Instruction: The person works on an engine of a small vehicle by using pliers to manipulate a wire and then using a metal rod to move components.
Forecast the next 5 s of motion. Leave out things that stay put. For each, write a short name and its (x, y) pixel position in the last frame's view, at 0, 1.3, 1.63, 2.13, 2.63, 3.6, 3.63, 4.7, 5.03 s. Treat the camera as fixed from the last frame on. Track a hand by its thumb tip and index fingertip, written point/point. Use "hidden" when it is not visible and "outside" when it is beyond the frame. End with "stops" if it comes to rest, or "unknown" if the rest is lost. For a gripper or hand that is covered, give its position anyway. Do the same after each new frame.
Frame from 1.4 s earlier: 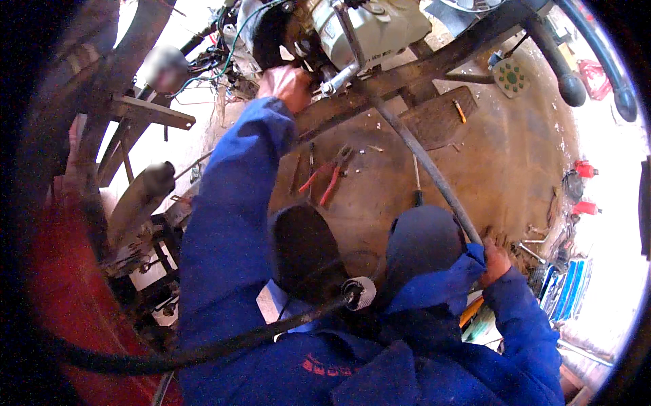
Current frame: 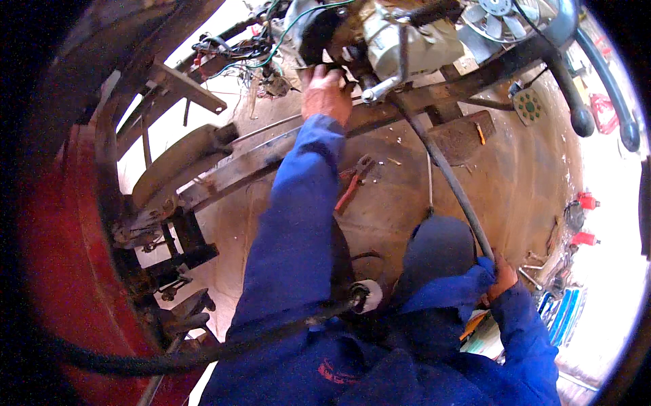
long dark metal rod: (447, 173) (417, 188) (420, 185) (425, 187) (427, 189) (428, 189) (429, 188) (421, 191) (421, 192)
left hand: (349, 85)/(342, 73) (297, 68)/(305, 69) (319, 76)/(328, 72) (324, 102)/(321, 82) (321, 116)/(319, 99) (323, 109)/(325, 102) (323, 108)/(325, 101) (334, 107)/(332, 99) (332, 107)/(333, 102)
right hand: (482, 275)/(493, 256) (467, 280)/(474, 270) (468, 279)/(475, 264) (470, 279)/(475, 262) (471, 279)/(477, 270) (471, 281)/(476, 269) (473, 281)/(478, 269) (461, 292)/(467, 282) (460, 294)/(466, 282)

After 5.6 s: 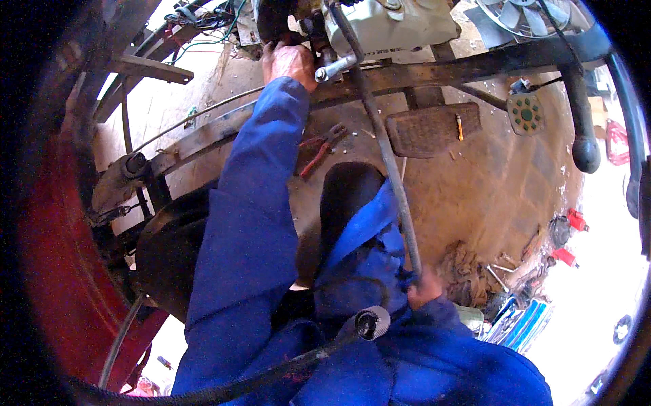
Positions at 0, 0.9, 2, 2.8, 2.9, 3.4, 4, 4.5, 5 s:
long dark metal rod: (392, 171) (380, 178) (360, 175) (359, 182) (360, 181) (360, 179) (357, 179) (359, 182) (369, 181)
left hand: (304, 76)/(304, 70) (301, 55)/(295, 54) (285, 58)/(276, 54) (285, 59)/(271, 46) (284, 59)/(269, 45) (285, 57)/(268, 38) (283, 59)/(269, 53) (291, 55)/(278, 49) (297, 59)/(292, 47)
right hand: (410, 285)/(421, 266) (401, 287)/(410, 275) (389, 280)/(399, 272) (389, 285)/(399, 279) (388, 285)/(399, 279) (388, 286)/(399, 279) (388, 286)/(399, 279) (386, 285)/(395, 278) (393, 287)/(401, 279)

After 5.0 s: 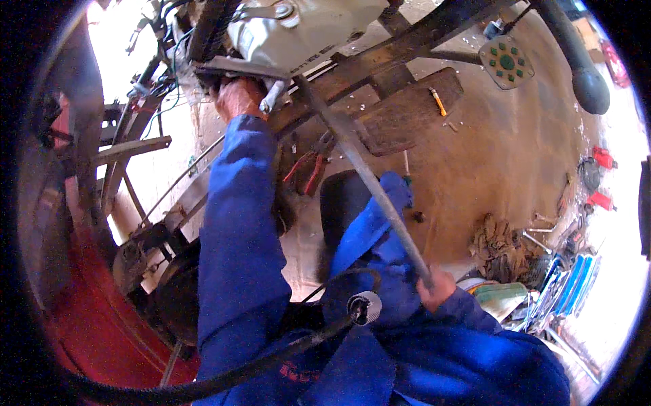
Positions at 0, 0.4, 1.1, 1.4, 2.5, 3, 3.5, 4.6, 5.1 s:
red-handled pliers: (311, 164) (311, 164) (320, 156) (328, 159) (331, 177) (245, 175) (233, 115) (236, 110) (229, 115)
long dark metal rod: (370, 181) (374, 174) (400, 172) (404, 169) (400, 172) (404, 167) stops
left hand: (258, 86)/(250, 77) (257, 143)/(243, 134) (317, 180)/(300, 162) (329, 188)/(323, 175) (339, 193)/(338, 183) (256, 209)/(253, 192) (236, 131)/(230, 121) (233, 121)/(225, 111) (223, 119)/(213, 115)
right hand: (419, 282)/(426, 272) (420, 279)/(427, 267) (433, 275)/(439, 270) (434, 271)/(441, 265) (433, 272)/(442, 267) (434, 270)/(442, 260) stops

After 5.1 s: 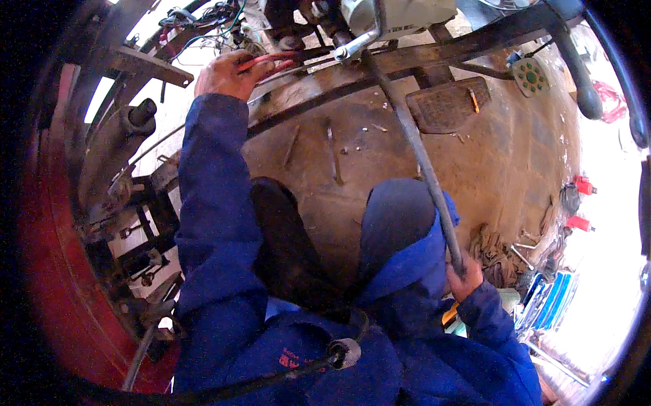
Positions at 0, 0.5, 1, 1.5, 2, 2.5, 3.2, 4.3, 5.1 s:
red-handled pliers: (283, 61) (286, 60) (294, 50) (293, 44) (290, 45) (297, 53) (298, 101) (312, 113) (280, 46)
long dark metal rod: (425, 164) (426, 159) (429, 160) (429, 158) (432, 159) (426, 166) (419, 154) (388, 84) (388, 84)
left hand: (271, 66)/(254, 63) (268, 52)/(264, 60) (283, 41)/(274, 50) (278, 32)/(270, 36) (264, 26)/(258, 29) (276, 8)/(265, 15) (200, 23)/(215, 30) (314, 95)/(319, 102) (251, 23)/(269, 38)
right hand: (448, 268)/(452, 258) (450, 267)/(451, 258) (450, 268)/(451, 259) (451, 268)/(451, 259) (452, 268)/(453, 261) (451, 268)/(452, 262) (455, 246)/(475, 232) (343, 154)/(348, 143) (402, 124)/(409, 115)

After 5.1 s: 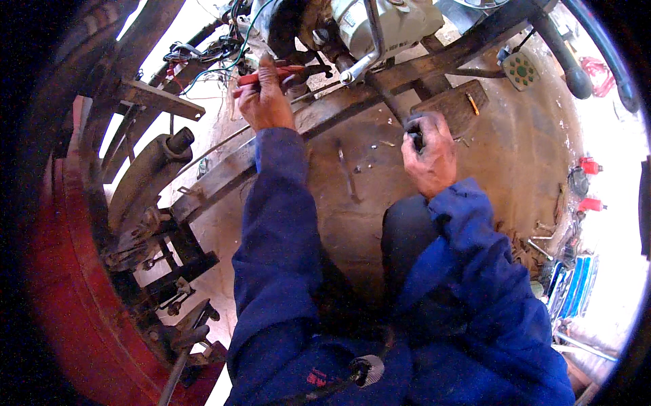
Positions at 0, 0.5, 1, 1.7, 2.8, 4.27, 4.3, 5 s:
red-handled pliers: (286, 76) (285, 65) (282, 61) (278, 50) (279, 54) hidden hidden hidden
left hand: (257, 56)/(274, 69) (289, 55)/(282, 54) (295, 50)/(283, 56) (291, 53)/(283, 50) (292, 60)/(253, 32) (244, 61)/(223, 67) (246, 62)/(225, 68) (267, 72)/(244, 69)
right hand: (409, 137)/(414, 128) (406, 141)/(410, 128) (404, 144)/(408, 130) (293, 48)/(294, 27) (302, 43)/(310, 29) (563, 264)/(568, 260) (561, 267)/(566, 264) (526, 242)/(528, 246)

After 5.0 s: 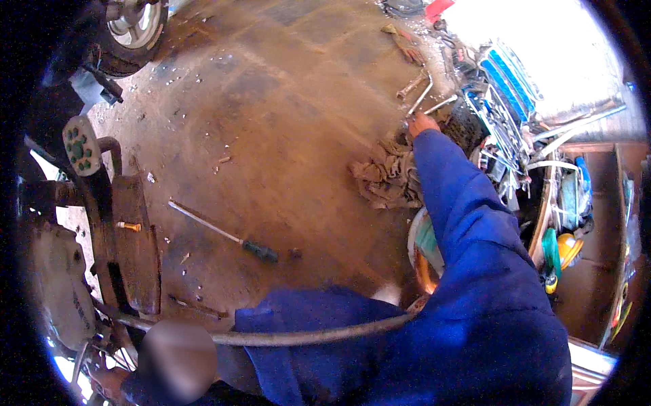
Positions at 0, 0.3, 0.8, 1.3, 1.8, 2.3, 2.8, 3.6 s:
red-handled pliers: hidden hidden (104, 365) (102, 356) (101, 354) (101, 355) (96, 336) (97, 341)
silver socket wrench: (438, 106) (432, 103) (429, 116) (434, 93) (130, 343) hidden hidden hidden
left hand: (105, 345)/(102, 353) (108, 349)/(104, 357) (94, 362)/(95, 370) (93, 351)/(102, 367) (92, 344)/(101, 357) (93, 346)/(102, 359) (89, 327)/(95, 337) (89, 334)/(97, 343)
right hand: (410, 120)/(416, 119) (403, 119)/(410, 118) (424, 105)/(420, 108) (483, 145)/(482, 145) outside unknown

